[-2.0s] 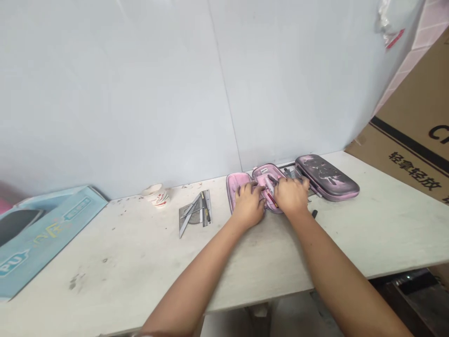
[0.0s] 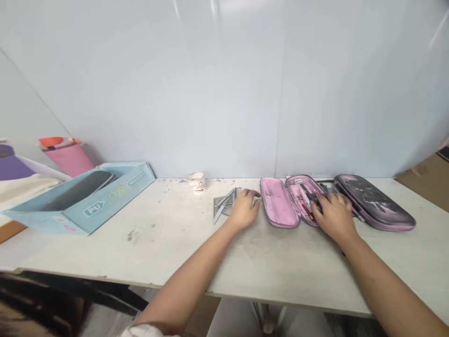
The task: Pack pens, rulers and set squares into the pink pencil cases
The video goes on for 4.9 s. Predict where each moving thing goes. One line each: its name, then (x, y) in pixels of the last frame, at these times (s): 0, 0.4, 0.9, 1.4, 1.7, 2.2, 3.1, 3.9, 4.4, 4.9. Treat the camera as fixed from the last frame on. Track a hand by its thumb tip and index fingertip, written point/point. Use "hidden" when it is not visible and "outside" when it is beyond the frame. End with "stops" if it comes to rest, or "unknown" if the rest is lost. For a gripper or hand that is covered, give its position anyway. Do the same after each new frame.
silver drawing compass: (224, 204) (224, 204) (221, 209) (223, 201) (270, 196) (276, 201) stops
left hand: (259, 201)/(260, 197) (216, 197)/(216, 195) (215, 199)/(212, 199) (220, 187)/(218, 190) (264, 184)/(266, 179) (270, 193)/(274, 191) (233, 212)/(221, 205) (225, 202)/(221, 208) (224, 202)/(221, 199) unknown
right hand: (312, 203)/(315, 203) (236, 212)/(238, 210) (209, 230)/(218, 223) (229, 215)/(229, 213) (275, 200)/(274, 188) (282, 206)/(281, 207) (232, 215)/(233, 212) (226, 222)/(231, 218) (232, 214)/(232, 210) (242, 205)/(240, 200)

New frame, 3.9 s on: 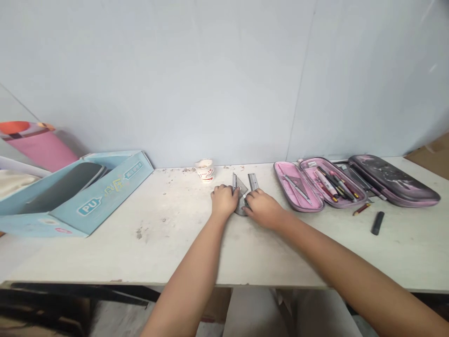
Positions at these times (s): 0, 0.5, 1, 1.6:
short gray straight ruler: (254, 184) (254, 184) (257, 192) (293, 180)
left hand: (238, 188)/(233, 194) (238, 187)/(233, 185) unknown
right hand: (243, 208)/(247, 203) (252, 199)/(249, 195) (260, 189)/(255, 184) (299, 184)/(289, 175)

